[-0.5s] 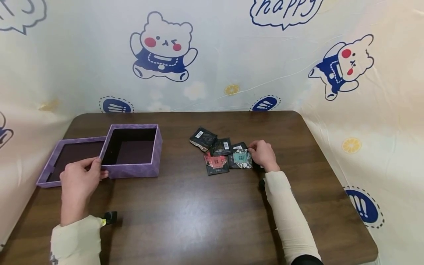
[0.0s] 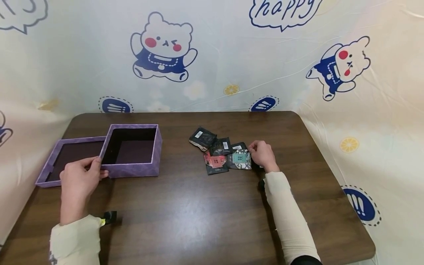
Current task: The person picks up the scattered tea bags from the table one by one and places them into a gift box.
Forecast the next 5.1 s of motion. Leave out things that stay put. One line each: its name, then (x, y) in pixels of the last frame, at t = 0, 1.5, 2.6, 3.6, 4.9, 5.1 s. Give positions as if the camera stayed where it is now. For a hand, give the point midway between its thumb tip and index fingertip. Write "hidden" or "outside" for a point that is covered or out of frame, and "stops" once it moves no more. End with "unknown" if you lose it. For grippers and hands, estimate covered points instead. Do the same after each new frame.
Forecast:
teal-label tea bag: (239, 159) (241, 142) (208, 129) (148, 133) (132, 148) (133, 148)
right hand: (243, 149) (247, 133) (214, 119) (156, 122) (136, 134) (134, 136)

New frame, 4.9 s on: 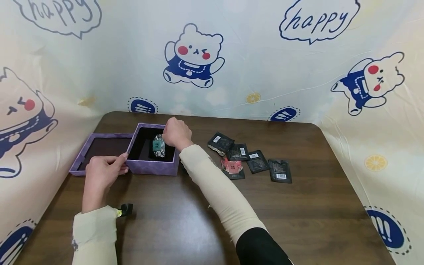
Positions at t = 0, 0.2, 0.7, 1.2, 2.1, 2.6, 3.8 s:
black tea bag with barcode: (221, 143) (221, 143) (221, 143) (221, 143) (221, 143) (219, 142) (210, 127)
right hand: (162, 134) (161, 136) (168, 129) (202, 126) (227, 139) (227, 142) (218, 127)

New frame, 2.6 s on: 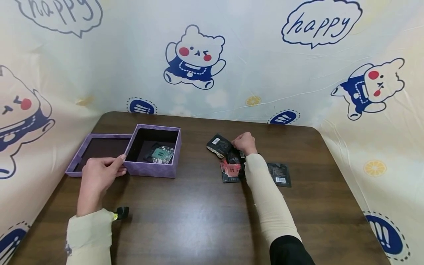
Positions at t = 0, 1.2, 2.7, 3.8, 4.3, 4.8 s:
black tea bag with barcode: (220, 145) (211, 129) (159, 145) (162, 155) stops
right hand: (227, 144) (218, 129) (165, 138) (164, 135) (199, 128) (221, 140)

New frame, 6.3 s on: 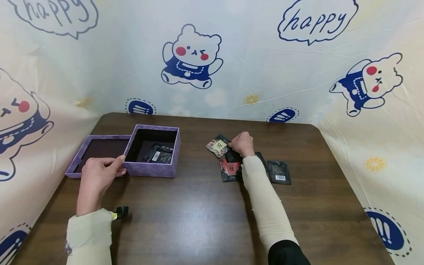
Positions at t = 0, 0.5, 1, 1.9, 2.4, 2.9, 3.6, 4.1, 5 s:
yellow-label floral tea bag: (219, 146) (219, 145) (216, 136) (188, 130) (165, 135) (159, 142) (159, 150) (159, 156) (159, 156)
right hand: (224, 145) (225, 140) (223, 132) (196, 124) (173, 127) (161, 132) (157, 139) (158, 138) (193, 131)

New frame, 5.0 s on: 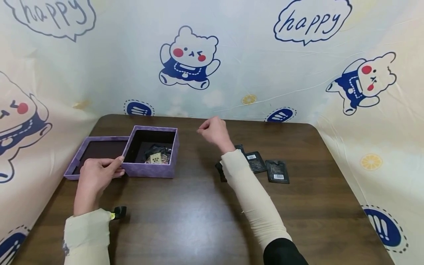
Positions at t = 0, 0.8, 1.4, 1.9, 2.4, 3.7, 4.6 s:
black tea bag with barcode: (239, 149) (239, 149) (239, 149) (232, 153) (230, 150) (200, 130) (157, 137)
right hand: (191, 132) (231, 138) (234, 144) (235, 147) (236, 143) (208, 122) (163, 126)

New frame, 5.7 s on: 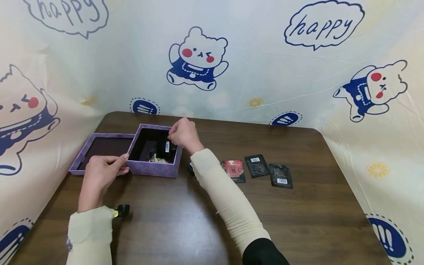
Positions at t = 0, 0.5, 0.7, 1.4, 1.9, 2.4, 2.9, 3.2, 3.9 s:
right hand: (161, 137) (165, 136) (168, 134) (194, 136) (219, 144) (235, 152) (234, 163) (233, 162) (235, 157)

